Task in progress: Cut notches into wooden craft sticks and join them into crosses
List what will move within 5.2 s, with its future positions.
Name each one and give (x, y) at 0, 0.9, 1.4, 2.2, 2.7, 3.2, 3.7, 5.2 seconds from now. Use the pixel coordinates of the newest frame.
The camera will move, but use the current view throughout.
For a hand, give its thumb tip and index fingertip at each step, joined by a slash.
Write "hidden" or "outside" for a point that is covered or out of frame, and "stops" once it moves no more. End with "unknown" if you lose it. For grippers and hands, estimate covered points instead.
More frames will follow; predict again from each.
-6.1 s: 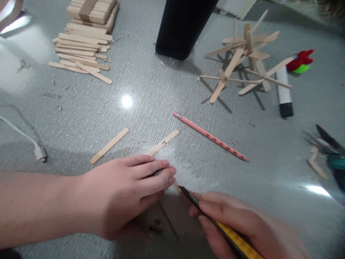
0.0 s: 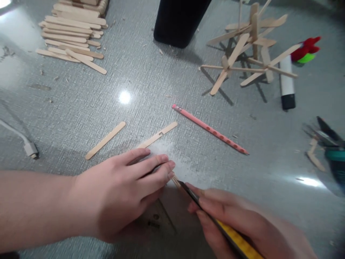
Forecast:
yellow and black utility knife: (226, 230) (217, 231) (226, 230) (221, 236) (242, 237) (233, 236) outside outside
left hand: (152, 230)/(166, 181) (153, 235)/(165, 179) (150, 233)/(171, 177) (152, 242)/(170, 176) (151, 242)/(171, 177) (159, 231)/(173, 176) (158, 168)/(159, 172) (152, 162)/(157, 175)
right hand: (204, 214)/(192, 210) (198, 217)/(188, 214) (203, 208)/(194, 202) (196, 216)/(189, 210) (211, 210)/(203, 207) (205, 202)/(196, 199) (196, 209)/(190, 219) (196, 208)/(182, 204)

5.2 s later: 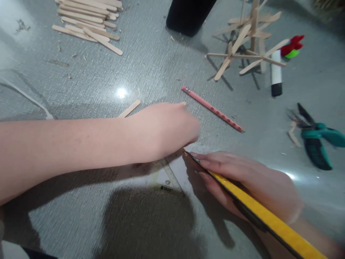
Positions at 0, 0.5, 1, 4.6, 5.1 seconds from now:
yellow and black utility knife: (244, 201) (240, 207) (237, 211) hidden hidden
right hand: (204, 171)/(193, 165) (202, 173)/(195, 172) (201, 179)/(192, 174) unknown

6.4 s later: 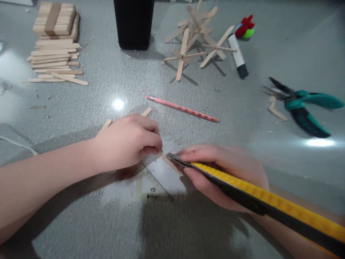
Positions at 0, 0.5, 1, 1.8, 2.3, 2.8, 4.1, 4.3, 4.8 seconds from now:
yellow and black utility knife: (243, 191) (256, 174) (250, 183) (230, 182) (225, 185) (214, 189) (212, 184) (209, 183) (205, 187)
left hand: (156, 144)/(157, 152) (158, 149)/(158, 156) (162, 160)/(153, 159) (162, 172)/(176, 146) (162, 171)/(175, 148) (160, 170)/(178, 146) (162, 168)/(178, 146) stops
right hand: (186, 166)/(179, 167) (200, 155)/(197, 149) (192, 157)/(190, 152) (185, 162)/(177, 162) (185, 164)/(176, 165) (185, 168)/(174, 169) (187, 168)/(173, 165) (185, 169)/(172, 167) (182, 172)/(172, 172)

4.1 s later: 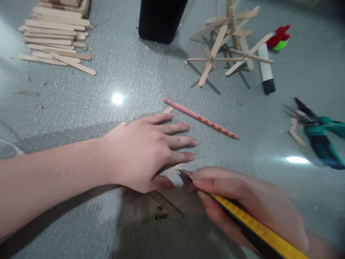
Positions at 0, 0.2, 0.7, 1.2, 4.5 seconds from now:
yellow and black utility knife: (245, 222) (240, 220) (235, 224) (246, 221) hidden
right hand: (205, 189)/(193, 188) (202, 191)/(191, 191) (199, 195)/(191, 196) (203, 190)/(192, 189) unknown

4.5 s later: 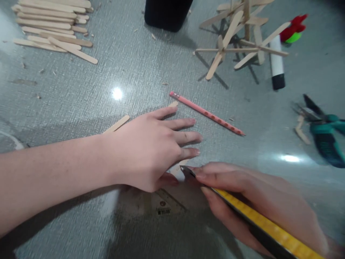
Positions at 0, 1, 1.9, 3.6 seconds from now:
yellow and black utility knife: hidden (253, 216) (248, 220) (252, 223)

